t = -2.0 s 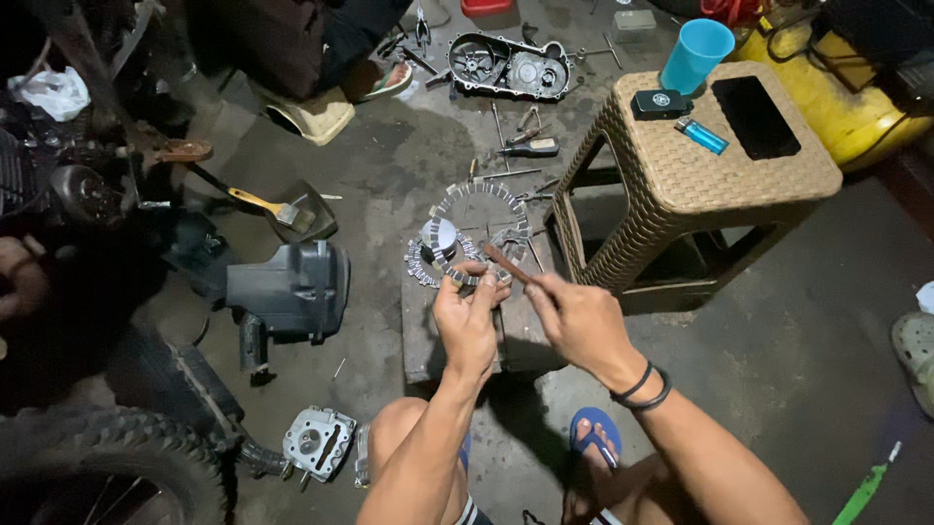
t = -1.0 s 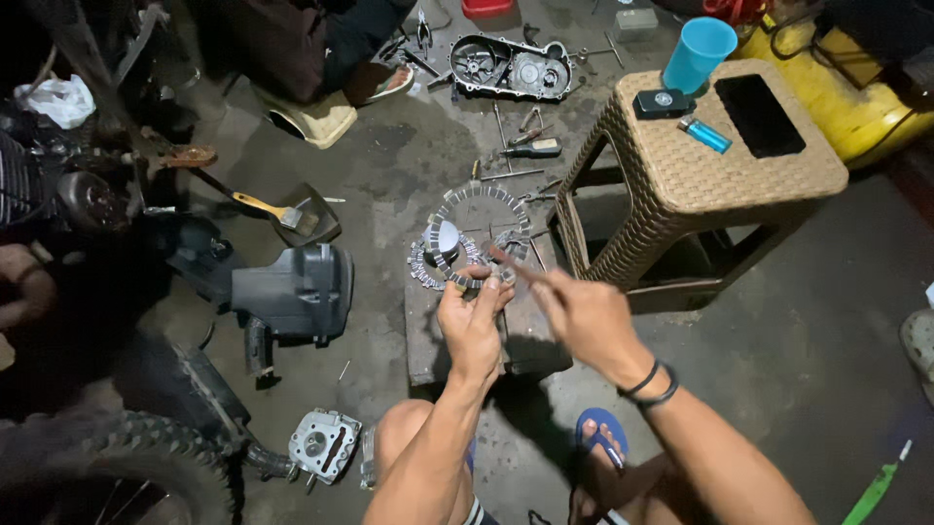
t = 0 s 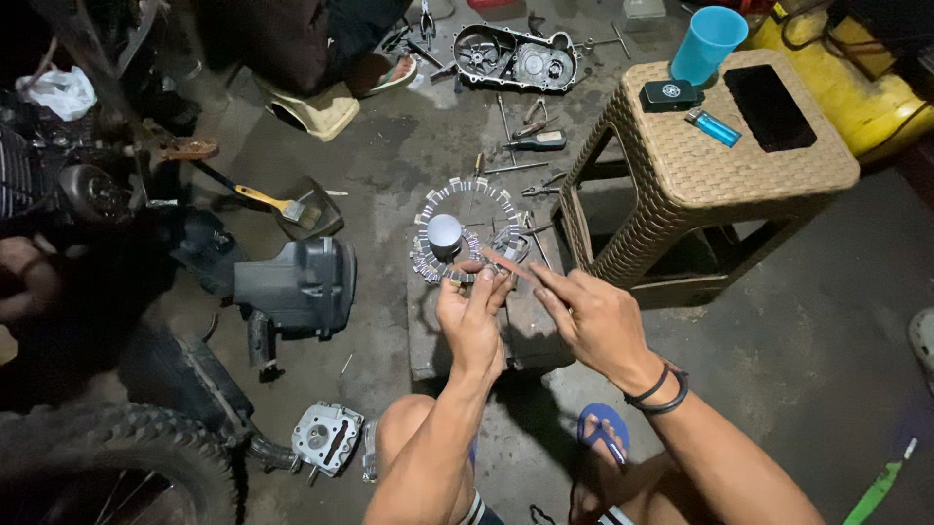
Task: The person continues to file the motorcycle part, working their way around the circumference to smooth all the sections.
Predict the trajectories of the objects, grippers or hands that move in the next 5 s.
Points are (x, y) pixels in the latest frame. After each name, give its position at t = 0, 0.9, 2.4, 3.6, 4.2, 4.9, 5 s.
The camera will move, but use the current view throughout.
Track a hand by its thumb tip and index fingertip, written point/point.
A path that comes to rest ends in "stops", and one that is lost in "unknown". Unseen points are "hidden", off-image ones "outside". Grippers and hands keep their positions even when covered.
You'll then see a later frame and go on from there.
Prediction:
metal clutch plate ring: (470, 230) (475, 230) (473, 230) (480, 227) (537, 238) (543, 264) (544, 271)
long rusty metal file: (525, 276) (527, 281) (527, 277) (538, 276) (627, 232) (620, 254) (617, 258)
left hand: (486, 273)/(478, 267) (489, 273)/(480, 267) (486, 271)/(478, 267) (496, 271)/(487, 264) (531, 282)/(526, 266) (494, 267)/(493, 252) (497, 269)/(497, 254)
right hand: (541, 292)/(534, 274) (537, 298)/(530, 280) (537, 297)/(536, 285) (554, 292)/(546, 279) (612, 245)/(606, 234) (594, 263)/(592, 255) (593, 268)/(594, 253)

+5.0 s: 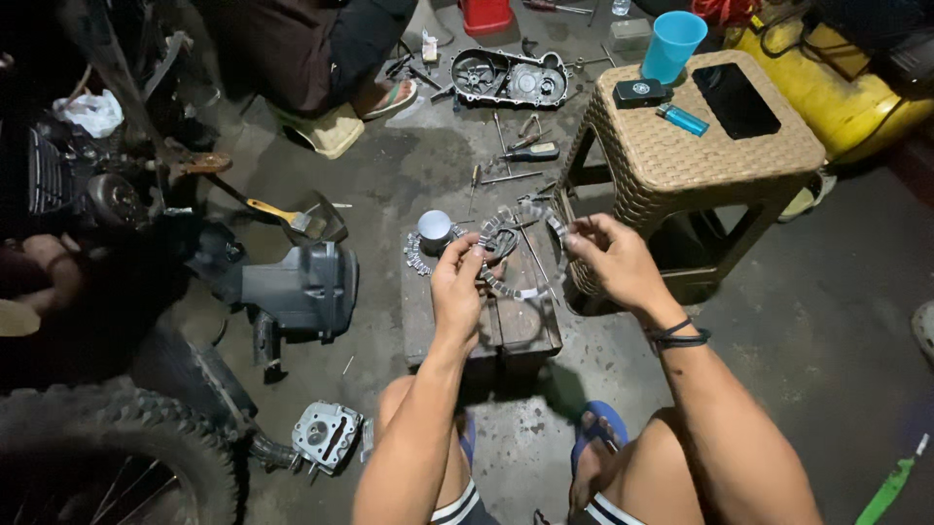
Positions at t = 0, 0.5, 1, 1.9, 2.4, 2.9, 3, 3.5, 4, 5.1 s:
metal clutch plate ring: (522, 249) (535, 307) (548, 238) (542, 258) (539, 244) (539, 241) (538, 243) (540, 253) (548, 259) (552, 262)
long rusty metal file: (590, 233) (606, 259) (624, 235) (619, 240) (627, 233) (628, 231) (627, 233) (620, 232) (616, 234) (604, 236)
left hand: (478, 249)/(480, 236) (512, 268)/(518, 261) (499, 256)/(497, 237) (494, 254)/(500, 254) (495, 265)/(498, 245) (495, 260)/(481, 241) (495, 260)/(482, 242) (496, 263)/(486, 247) (505, 266)/(495, 247) (511, 273)/(503, 253)
right hand: (567, 243)/(569, 231) (563, 270)/(557, 258) (592, 242)/(587, 232) (586, 252)/(582, 242) (591, 243)/(585, 232) (589, 249)/(594, 218) (592, 246)/(593, 220) (593, 242)/(587, 233) (589, 240)/(591, 247) (587, 239)/(589, 253)

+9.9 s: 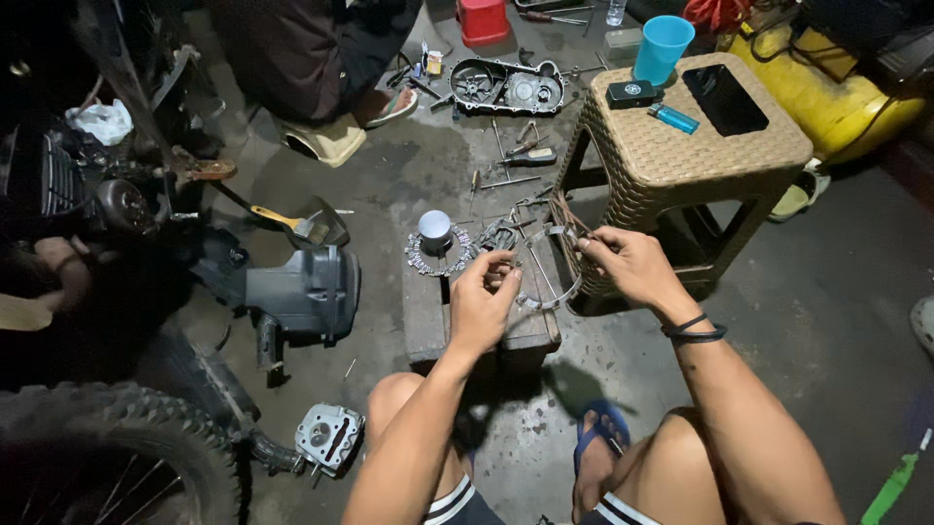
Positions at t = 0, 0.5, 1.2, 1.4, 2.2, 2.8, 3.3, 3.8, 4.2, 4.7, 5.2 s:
long rusty metal file: (584, 229) (589, 228) (584, 241) (584, 240) (581, 247) (579, 243) (573, 243) stops
right hand: (582, 248)/(583, 257) (588, 244)/(581, 234) (583, 257)/(577, 255) (582, 263)/(573, 259) stops

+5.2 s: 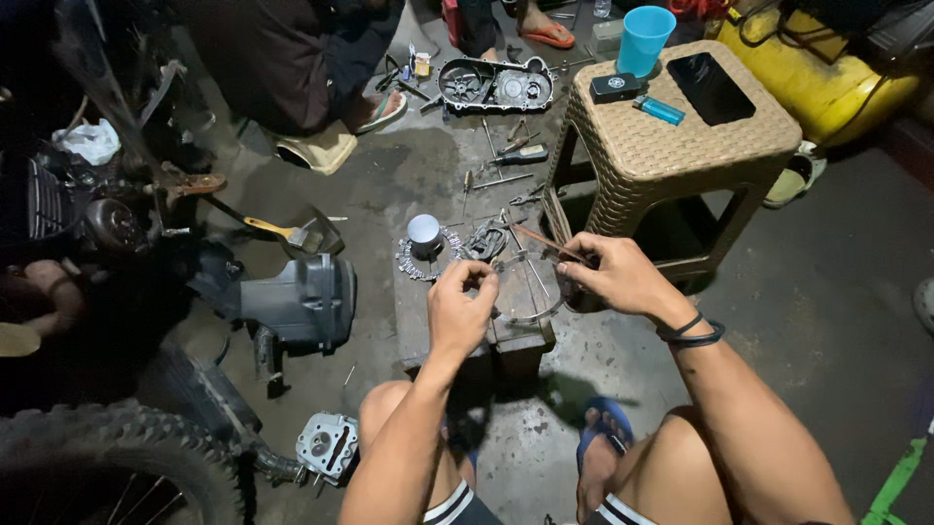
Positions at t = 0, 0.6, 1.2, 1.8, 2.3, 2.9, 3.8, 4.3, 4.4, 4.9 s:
long rusty metal file: (558, 248) (560, 249) (560, 252) (586, 229) stops
right hand: (566, 268)/(561, 261) (567, 269)/(563, 264) (572, 271)/(571, 271) (579, 255)/(572, 250) stops

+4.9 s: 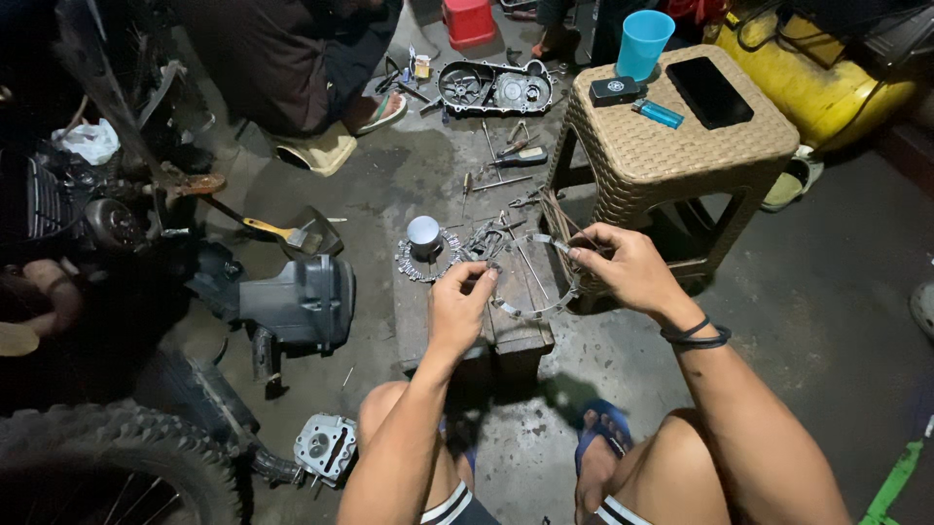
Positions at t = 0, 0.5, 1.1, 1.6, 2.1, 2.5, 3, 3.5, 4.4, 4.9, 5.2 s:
metal clutch plate ring: (533, 274) (532, 274) (535, 275) (535, 275) (536, 275) (535, 276) (533, 276) (534, 277) (542, 275) (525, 253) (533, 256)
long rusty metal file: (585, 233) (585, 233) (586, 231) (585, 230) (586, 231) (584, 231) (584, 231) (584, 232) (604, 228) (604, 235) (610, 230)
left hand: (492, 274)/(492, 273) (490, 278)/(491, 272) (492, 279)/(490, 268) (490, 282)/(491, 267) (492, 282)/(491, 268) (492, 280)/(492, 268) (490, 274)/(490, 267) (488, 283)/(489, 268) (496, 275)/(491, 267) (479, 264)/(471, 245) (495, 275)/(490, 253)
right hand: (574, 255)/(569, 247) (577, 253)/(571, 249) (576, 252)/(570, 246) (576, 252)/(572, 246) (577, 254)/(573, 248) (575, 255)/(570, 249) (577, 254)/(569, 247) (575, 255)/(568, 248) (583, 238)/(577, 230) stops

